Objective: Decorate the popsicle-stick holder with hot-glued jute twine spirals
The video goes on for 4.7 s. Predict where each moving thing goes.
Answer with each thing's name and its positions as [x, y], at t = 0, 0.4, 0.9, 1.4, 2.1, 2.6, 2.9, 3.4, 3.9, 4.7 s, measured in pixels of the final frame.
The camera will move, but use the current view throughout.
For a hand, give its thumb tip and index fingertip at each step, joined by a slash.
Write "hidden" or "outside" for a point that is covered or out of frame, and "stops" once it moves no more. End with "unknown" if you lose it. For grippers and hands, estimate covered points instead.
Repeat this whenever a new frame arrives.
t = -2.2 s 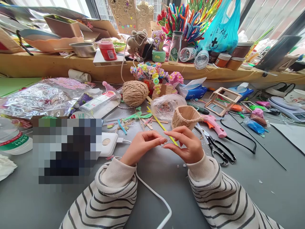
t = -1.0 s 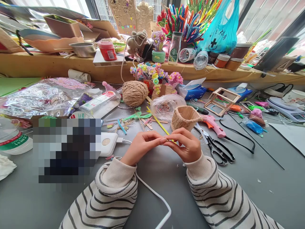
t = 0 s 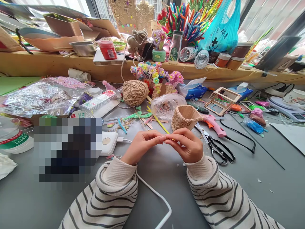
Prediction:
small jute twine spiral: [165, 138] [165, 135] [164, 134] [162, 131] stops
left hand: [166, 138]/[167, 143] [165, 137]/[164, 140] [164, 135]/[163, 138] [162, 132]/[160, 133] [163, 133]/[163, 133] [162, 132]/[162, 134] [160, 131]/[160, 135] [164, 135]/[163, 135] stops
right hand: [168, 142]/[165, 136] [164, 143]/[165, 135] [167, 135]/[167, 139] [166, 128]/[164, 134] [166, 128]/[165, 135] [163, 129]/[166, 138] [168, 126]/[165, 132] [165, 128]/[165, 133] stops

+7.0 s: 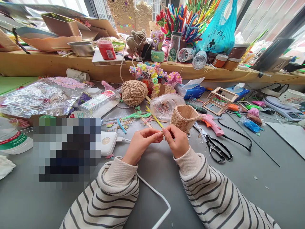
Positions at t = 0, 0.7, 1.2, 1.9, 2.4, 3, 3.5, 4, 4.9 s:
small jute twine spiral: [163, 132] [163, 132] [162, 132] [156, 131] [158, 130] [158, 131] [159, 132] [157, 133] [158, 131]
left hand: [163, 134]/[163, 134] [163, 135]/[162, 136] [162, 134]/[161, 133] [156, 129]/[149, 121] [158, 131]/[149, 125] [156, 130]/[147, 124] [158, 131]/[148, 124] stops
right hand: [164, 130]/[164, 136] [165, 131]/[166, 135] [163, 131]/[165, 134] [157, 136]/[156, 134] [162, 130]/[159, 125] [160, 131]/[158, 133] [160, 131]/[158, 132] [159, 132]/[157, 134] [160, 129]/[157, 132]

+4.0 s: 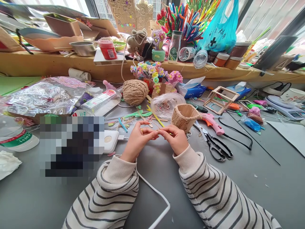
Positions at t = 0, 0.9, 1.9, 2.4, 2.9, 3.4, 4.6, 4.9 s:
left hand: [160, 131]/[150, 124] [159, 130]/[150, 123] [160, 132]/[151, 124] [160, 131]/[153, 126] [161, 133]/[155, 130] [162, 135]/[160, 133] [159, 139]/[159, 136] [159, 139]/[159, 136]
right hand: [160, 131]/[158, 133] [161, 128]/[158, 131] [160, 126]/[159, 129] [159, 127]/[158, 131] [159, 128]/[159, 130] [160, 126]/[158, 127] [186, 137]/[185, 135] [186, 134]/[186, 132]

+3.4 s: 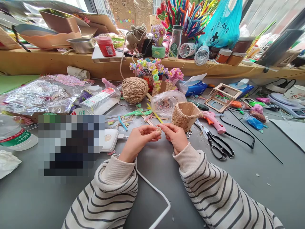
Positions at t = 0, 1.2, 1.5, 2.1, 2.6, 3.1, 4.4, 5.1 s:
small jute twine spiral: [159, 127] [156, 134] [157, 134] [157, 134] [157, 134] [156, 134] [149, 142] [150, 145]
small metal scissors: [189, 134] [189, 134] [188, 132] [187, 132] [189, 138] [194, 140] [162, 144] [161, 145]
left hand: [162, 133]/[160, 131] [159, 138]/[159, 135] [159, 138]/[159, 134] [159, 137]/[159, 133] [159, 137]/[158, 132] [159, 137]/[159, 132] [153, 143]/[152, 134] [153, 144]/[154, 136]
right hand: [160, 125]/[158, 126] [186, 136]/[186, 134] [187, 133]/[186, 130] [185, 129]/[186, 125] [191, 140]/[194, 142] [187, 145]/[204, 147] [171, 157]/[177, 148] [169, 156]/[176, 147]

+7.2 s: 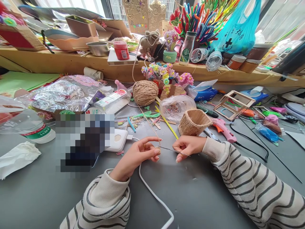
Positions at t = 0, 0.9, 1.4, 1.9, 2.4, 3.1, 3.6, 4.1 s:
small jute twine spiral: [158, 149] [158, 146] [175, 135] [185, 134] [183, 140] [184, 139] [183, 143] [184, 140]
small metal scissors: [173, 151] [174, 146] [180, 148] [187, 149] stops
left hand: [162, 149]/[162, 141] [159, 144]/[152, 128] [176, 132]/[169, 120] [185, 136]/[178, 125] [186, 142]/[178, 128] [187, 141]/[178, 129] [187, 145]/[179, 131] [189, 144]/[179, 131]
right hand: [177, 163]/[185, 151] [178, 151]/[177, 149] [178, 143]/[177, 145] [189, 136]/[184, 135] [185, 140]/[183, 141] [187, 137]/[183, 141] [184, 142]/[184, 144] [186, 138]/[187, 144]

